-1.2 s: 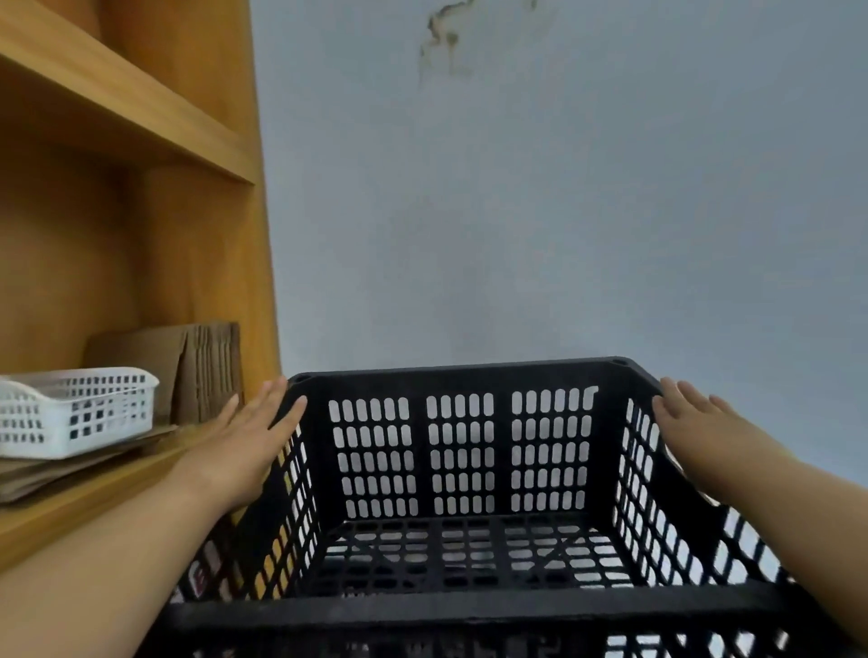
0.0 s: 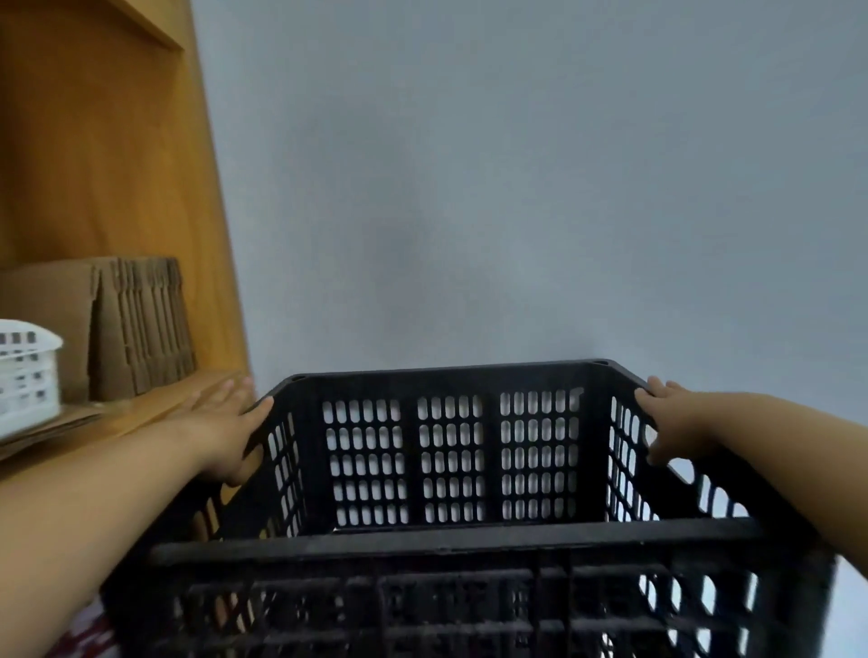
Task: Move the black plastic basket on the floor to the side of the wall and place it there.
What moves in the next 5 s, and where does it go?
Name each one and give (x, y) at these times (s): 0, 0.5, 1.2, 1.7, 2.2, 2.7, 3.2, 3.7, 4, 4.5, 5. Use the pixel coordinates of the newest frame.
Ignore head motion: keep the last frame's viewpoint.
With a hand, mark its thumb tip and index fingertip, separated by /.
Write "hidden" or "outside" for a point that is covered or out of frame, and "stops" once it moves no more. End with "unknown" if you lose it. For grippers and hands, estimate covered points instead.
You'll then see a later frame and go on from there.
black plastic basket: (464, 536) (483, 590) (460, 614) (454, 621) (460, 622) (461, 601) (461, 598) (444, 606) (444, 607) (439, 589) (435, 567)
left hand: (248, 461)/(271, 388) (260, 480)/(223, 441) (307, 484)/(303, 430) (294, 479)/(297, 428) (282, 483)/(303, 428) (189, 499)/(216, 413) (172, 480)/(227, 409) (155, 484)/(211, 409) (163, 486)/(208, 408) (258, 462)/(234, 410) (247, 417)/(241, 400)
right hand: (649, 453)/(636, 387) (669, 465)/(673, 419) (623, 472)/(646, 423) (629, 458)/(649, 408) (643, 450)/(668, 393) (728, 473)/(721, 423) (745, 481)/(712, 409) (737, 489)/(717, 435) (735, 492)/(711, 451) (658, 460)/(683, 410) (629, 434)/(664, 401)

